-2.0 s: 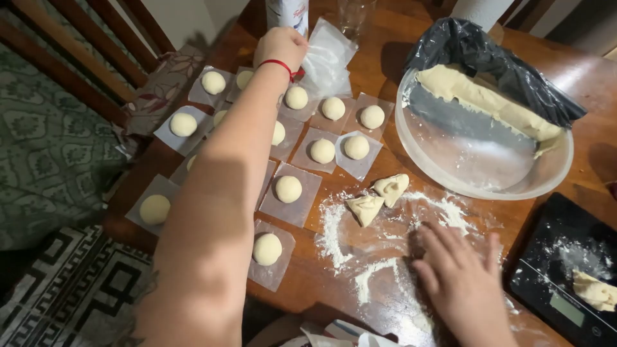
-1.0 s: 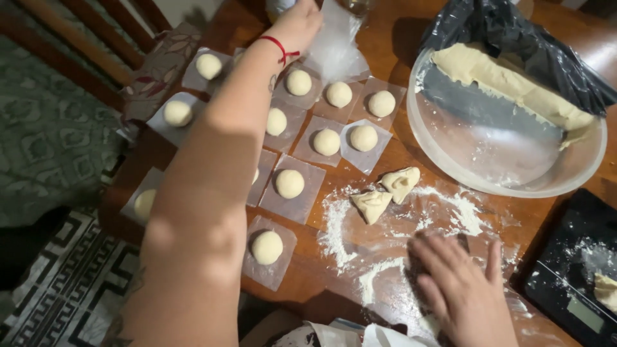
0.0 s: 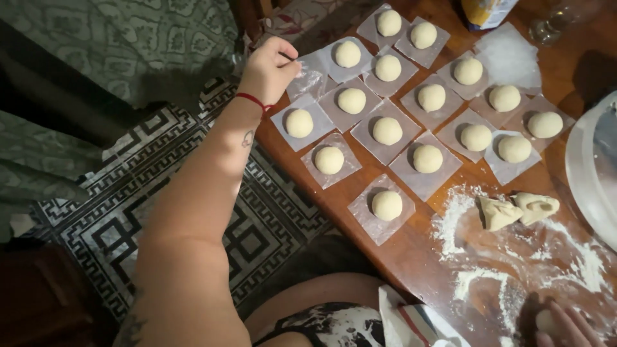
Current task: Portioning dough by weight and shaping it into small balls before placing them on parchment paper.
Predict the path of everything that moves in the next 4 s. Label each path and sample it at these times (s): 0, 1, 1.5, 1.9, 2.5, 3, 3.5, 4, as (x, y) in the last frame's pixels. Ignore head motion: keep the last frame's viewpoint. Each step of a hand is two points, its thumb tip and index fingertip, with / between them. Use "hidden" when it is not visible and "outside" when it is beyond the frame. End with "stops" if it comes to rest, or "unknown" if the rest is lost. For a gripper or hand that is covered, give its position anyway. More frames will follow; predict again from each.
round dough ball: hidden (555, 320) (558, 326) (576, 326) (564, 329) (555, 317) (548, 307) hidden
round dough ball: (329, 160) (353, 175) stops
translucent parchment square: (331, 161) (357, 177) (354, 172) stops
round dough ball: (299, 122) (299, 122) (317, 149) stops
translucent parchment square: (302, 122) (302, 122) (323, 146) (318, 143) stops
left hand: (297, 65)/(295, 60) (355, 187)/(361, 153) (326, 159)/(329, 133) (329, 112)/(321, 91) (377, 127)/(402, 110) (542, 317)/outside (543, 325)/(566, 303) (549, 338)/(587, 319)

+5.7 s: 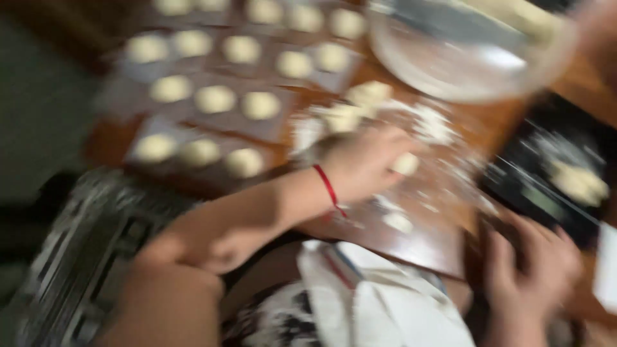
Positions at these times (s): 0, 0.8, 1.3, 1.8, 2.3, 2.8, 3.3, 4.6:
round dough ball: (404, 164) (137, 76) (130, 83) stops
small piece of dough: (342, 118) (342, 118) (342, 118) (359, 167) (412, 178) (421, 167) (426, 165) (425, 162)
left hand: (400, 173)/(423, 154) (143, 85)/(138, 59) (139, 92)/(125, 58) (237, 147)/(244, 117) (397, 202)/(414, 153) (419, 177)/(424, 151) (425, 165)/(422, 123) (422, 175)/(440, 163)

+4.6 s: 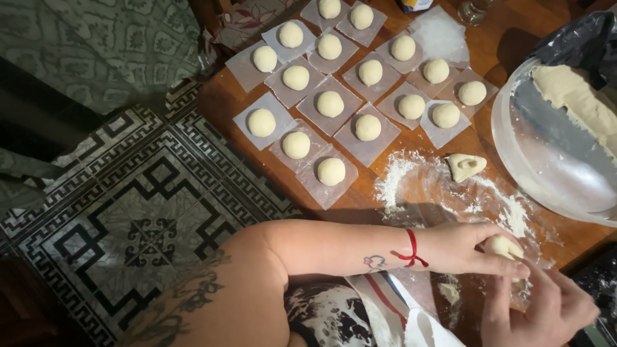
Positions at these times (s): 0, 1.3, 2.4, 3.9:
small piece of dough: (503, 251) (496, 258) (513, 258) (487, 260)
left hand: (522, 267)/(519, 258) (494, 258)/(516, 255) (515, 277)/(512, 251) (475, 230)/(472, 241)
right hand: (501, 267)/(528, 261) (475, 277)/(527, 269) (505, 280)/(521, 273) (527, 291)/(527, 274)

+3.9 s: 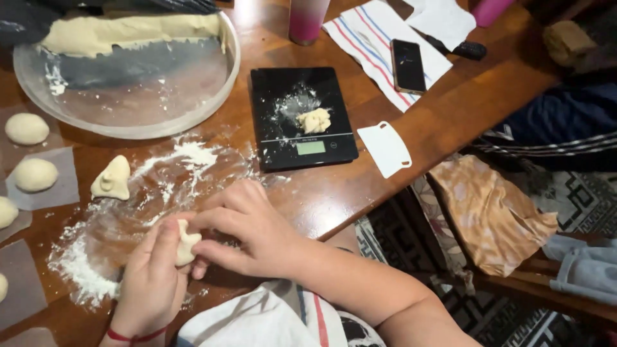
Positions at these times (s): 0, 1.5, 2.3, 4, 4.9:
small piece of dough: (184, 243) (176, 255) (261, 218) hidden hidden
left hand: (169, 222)/(194, 215) (179, 250)/(181, 211) (19, 339)/(99, 235) outside outside
right hand: (196, 249)/(192, 230) (196, 237)/(175, 255) (266, 230)/(244, 205) (252, 207)/(234, 174) (276, 208)/(262, 192)

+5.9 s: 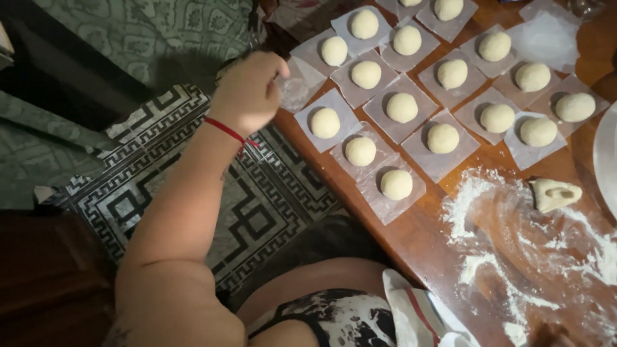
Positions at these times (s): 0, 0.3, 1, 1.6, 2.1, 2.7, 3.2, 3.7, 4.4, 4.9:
small piece of dough: hidden hidden (543, 309) (538, 295) (548, 293) (548, 289) (530, 269) (276, 80) (257, 76) (268, 77)
small piece of dough: (555, 195) (555, 195) (555, 195) (555, 195) (555, 195) (555, 195) (555, 195) (555, 195) (489, 168) (543, 258)
translucent parchment square: (298, 85) (285, 84) (248, 80) stops
left hand: (271, 81)/(284, 78) (296, 84)/(303, 79) (524, 257)/(541, 260) (532, 305)/(560, 304) (562, 326)/(575, 286) (549, 312)/(577, 286) (519, 280)/(557, 270) (275, 93)/(277, 58) (263, 87)/(268, 70) (411, 129)/(423, 108)
right hand: (535, 342)/(525, 329) (551, 300)/(564, 271) (535, 320)/(560, 299) outside outside outside (582, 337)/(615, 324) (523, 201)/(504, 155) (492, 186)/(497, 158) (538, 269)/(552, 250)

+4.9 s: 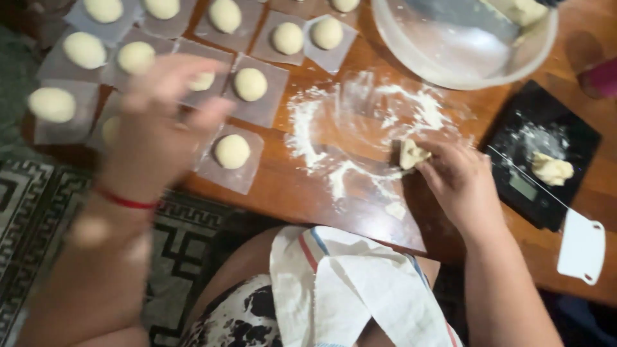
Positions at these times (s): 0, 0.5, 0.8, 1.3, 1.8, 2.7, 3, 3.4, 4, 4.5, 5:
small piece of dough: (413, 154) (423, 171) (423, 159) (417, 160) (434, 155) (411, 169) (417, 174) (423, 161) (410, 168) (408, 168) (421, 159)
left hand: (225, 96)/(223, 69) (430, 179)/(436, 152) (425, 162)/(422, 151) (426, 166)/(425, 131) (444, 184)/(431, 143) (421, 166)/(423, 155) (431, 152)/(431, 152) (420, 167)/(417, 149) (415, 165)/(432, 151) (405, 158)/(417, 148) (420, 161)/(412, 144)
right hand: (417, 165)/(419, 144) (444, 167)/(435, 160) (413, 185)/(428, 161) (430, 175)/(433, 157) (432, 173)/(440, 159) (405, 184)/(445, 158) (414, 184)/(427, 157) (426, 180)/(437, 158) (390, 202)/(427, 168) (402, 188)/(429, 160) (428, 178)/(439, 163)

